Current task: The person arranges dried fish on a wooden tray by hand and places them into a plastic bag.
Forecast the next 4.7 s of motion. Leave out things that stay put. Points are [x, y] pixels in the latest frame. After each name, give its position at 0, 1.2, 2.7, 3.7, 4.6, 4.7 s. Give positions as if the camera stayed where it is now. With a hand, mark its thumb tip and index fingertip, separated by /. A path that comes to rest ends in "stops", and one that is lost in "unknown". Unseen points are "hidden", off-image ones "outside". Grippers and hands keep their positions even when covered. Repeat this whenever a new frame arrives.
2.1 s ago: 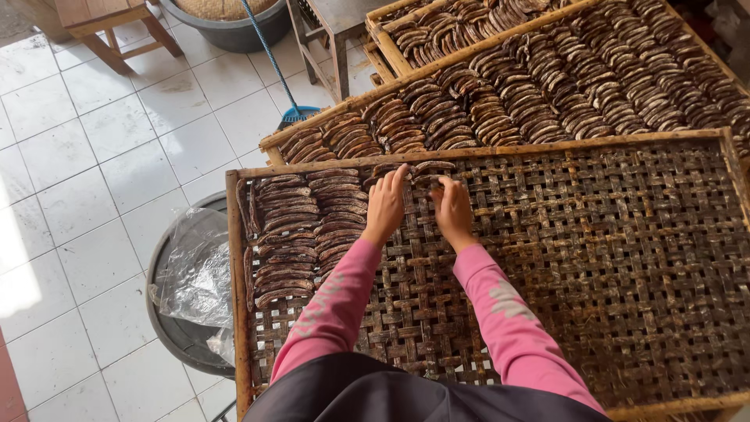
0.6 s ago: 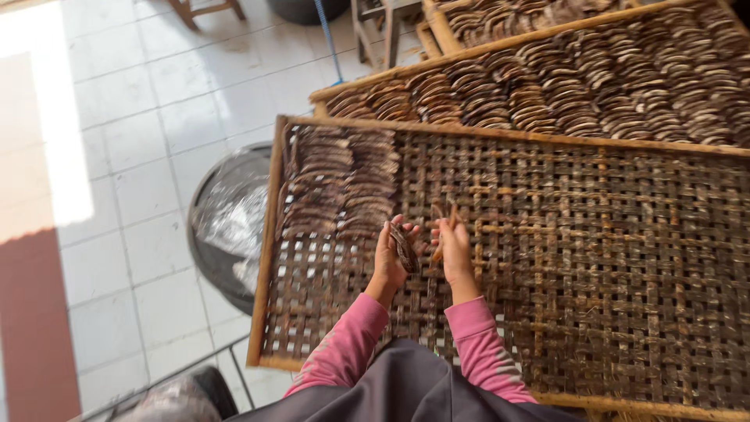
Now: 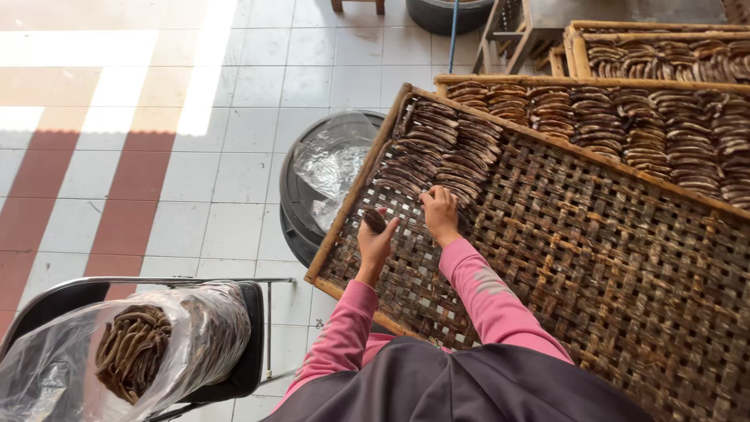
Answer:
large bunch of dried fish: [374, 219] [368, 178] [380, 165] [380, 166] [320, 232] [317, 246]
small bunch of dried fish: [457, 182] [457, 182] [457, 182] [437, 181] [436, 164] [433, 167]
left hand: [396, 218]/[383, 209] [374, 192]/[388, 180] [386, 179]/[399, 162] [386, 177]/[397, 163] [314, 215]/[305, 202] [307, 232]/[301, 221]
right hand: [422, 204]/[421, 196] [430, 194]/[429, 189] [431, 185]/[430, 172] [431, 179]/[427, 163] [424, 177]/[418, 162] [423, 172]/[419, 161]

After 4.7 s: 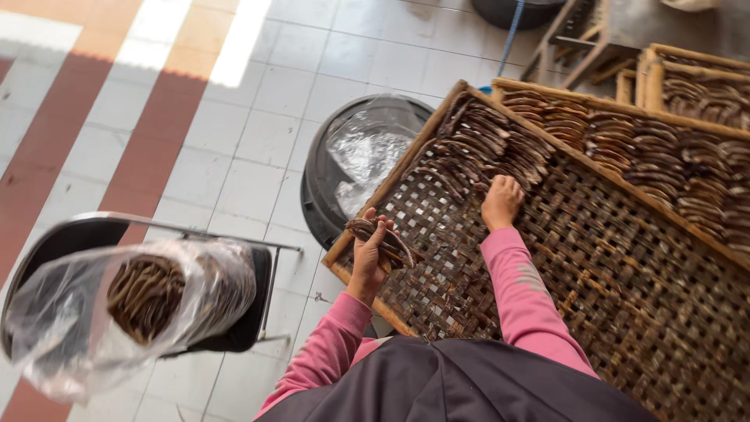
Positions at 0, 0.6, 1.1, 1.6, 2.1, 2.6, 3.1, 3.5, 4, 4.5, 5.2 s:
large bunch of dried fish: [384, 240] [359, 281] [210, 373] [143, 331] [143, 260] [101, 259] [68, 271] [81, 270] [76, 271] [79, 275] [134, 232]
small bunch of dried fish: [495, 185] [431, 262] [221, 361] hidden hidden hidden hidden hidden hidden hidden hidden
left hand: [380, 225]/[373, 211] [366, 274]/[358, 253] [200, 364]/[195, 342] [124, 331]/[130, 316] [117, 262]/[118, 260] [73, 260]/[69, 283] [38, 268]/[30, 285] [50, 269]/[48, 283] [49, 268]/[47, 280] [48, 272]/[45, 284] [107, 228]/[116, 231]
right hand: [497, 191]/[497, 180] [434, 239]/[423, 235] [199, 358]/[185, 344] [137, 339]/[109, 319] [130, 240]/[116, 245] [128, 222]/[115, 220] [134, 209]/[127, 213] [108, 213]/[100, 216] [106, 222]/[96, 224] [106, 230]/[95, 223] [114, 219]/[112, 229]

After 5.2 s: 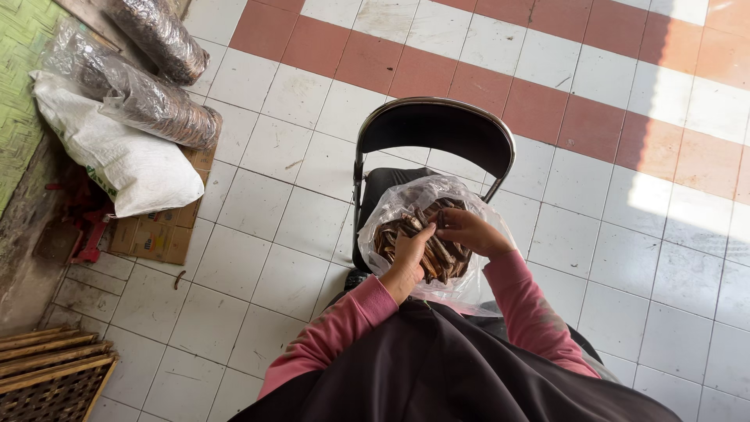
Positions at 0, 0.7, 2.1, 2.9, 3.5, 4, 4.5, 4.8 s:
left hand: [432, 224]/[428, 222] [450, 234]/[445, 226] [420, 228]/[413, 229] [421, 231]/[416, 228] [419, 230]/[408, 222] [420, 232]/[410, 224] [419, 231]/[409, 222] [417, 229]/[418, 228]
right hand: [440, 231]/[430, 221] [448, 214]/[447, 206] [445, 214]/[436, 204] [438, 211]/[446, 206] [439, 218]/[440, 207] [438, 210]/[441, 208] [433, 217]/[442, 210] [422, 222]/[426, 220]

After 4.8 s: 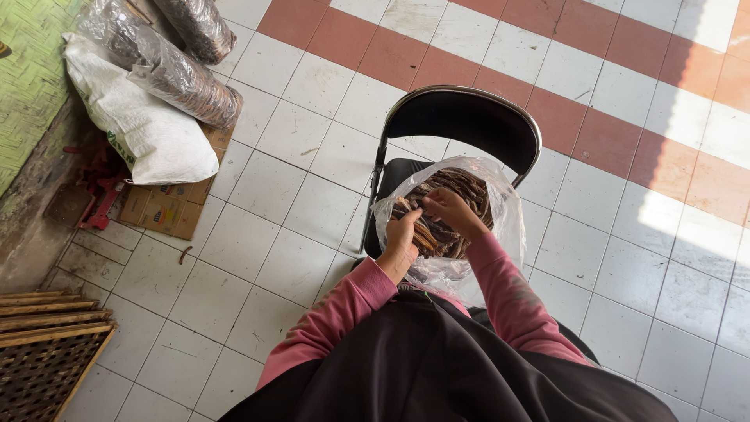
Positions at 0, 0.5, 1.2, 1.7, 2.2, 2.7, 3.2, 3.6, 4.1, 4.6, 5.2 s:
large bunch of dried fish: [415, 225] [409, 224] [407, 226] [407, 224] [400, 226] [394, 225] stops
left hand: [417, 210]/[417, 209] [410, 210]/[410, 211] [408, 211]/[406, 209] [408, 207]/[405, 204] [402, 210]/[403, 208] [398, 210]/[397, 211] [391, 206]/[388, 209] [387, 204]/[380, 202] [400, 210]/[388, 202] [394, 210]/[388, 206] [392, 208]/[388, 205]
right hand: [422, 204]/[426, 203] [435, 194]/[430, 192] [425, 194]/[427, 189] [422, 207]/[423, 201] [424, 190]/[424, 188] [425, 210]/[426, 208] [403, 209]/[402, 202] [405, 210]/[406, 204] [403, 217]/[397, 205] [412, 204]/[411, 201] [406, 206]/[409, 195]

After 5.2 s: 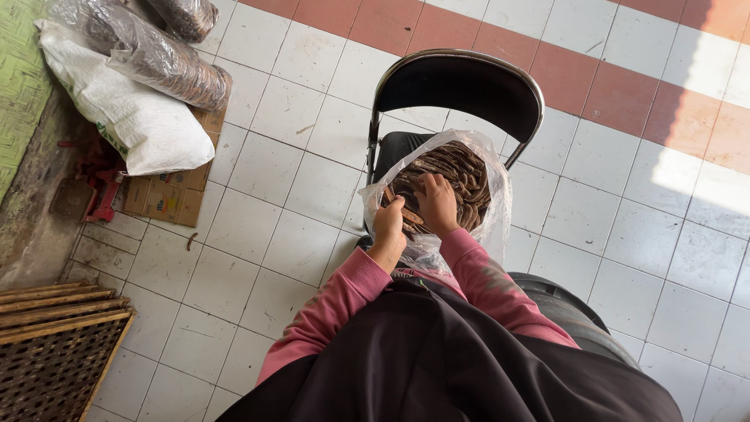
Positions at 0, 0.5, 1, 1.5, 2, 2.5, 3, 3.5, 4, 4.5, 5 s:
large bunch of dried fish: [403, 212] [399, 202] [396, 196] [398, 195] [400, 188] [397, 186] hidden hidden hidden hidden hidden
left hand: [401, 197]/[398, 193] [402, 196]/[404, 191] [403, 203]/[401, 191] [405, 196]/[395, 184] [407, 189]/[394, 175] [405, 188]/[389, 173] [401, 186]/[391, 168] [399, 185]/[390, 160] [410, 185]/[392, 158] [421, 205]/[417, 176] [462, 317]/[483, 303]
right hand: [416, 194]/[419, 183] [412, 195]/[404, 190] [404, 189]/[405, 186] [410, 196]/[404, 180] [445, 178]/[449, 178] [413, 204]/[412, 197] [445, 172]/[450, 164] [417, 192]/[411, 186] [415, 205]/[414, 201] [394, 198]/[394, 191] [406, 242]/[411, 235]

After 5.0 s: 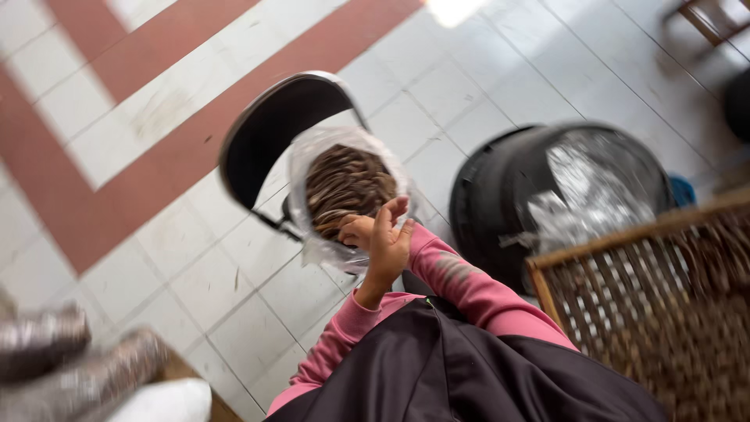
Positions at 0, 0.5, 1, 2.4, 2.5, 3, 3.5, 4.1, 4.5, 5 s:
few dried fish strips: hidden [703, 275] [703, 275] [747, 257] [712, 245] outside outside [713, 250] outside outside
left hand: [412, 223]/[405, 201] [567, 346]/[578, 330] outside/[667, 410] [730, 239]/[734, 227] [694, 216]/[700, 219] outside outside [723, 229]/[711, 217] outside outside
right hand: [346, 242]/[341, 235] [588, 364]/[588, 355] [670, 414]/[682, 412] outside outside outside outside [743, 265]/[749, 259] outside outside

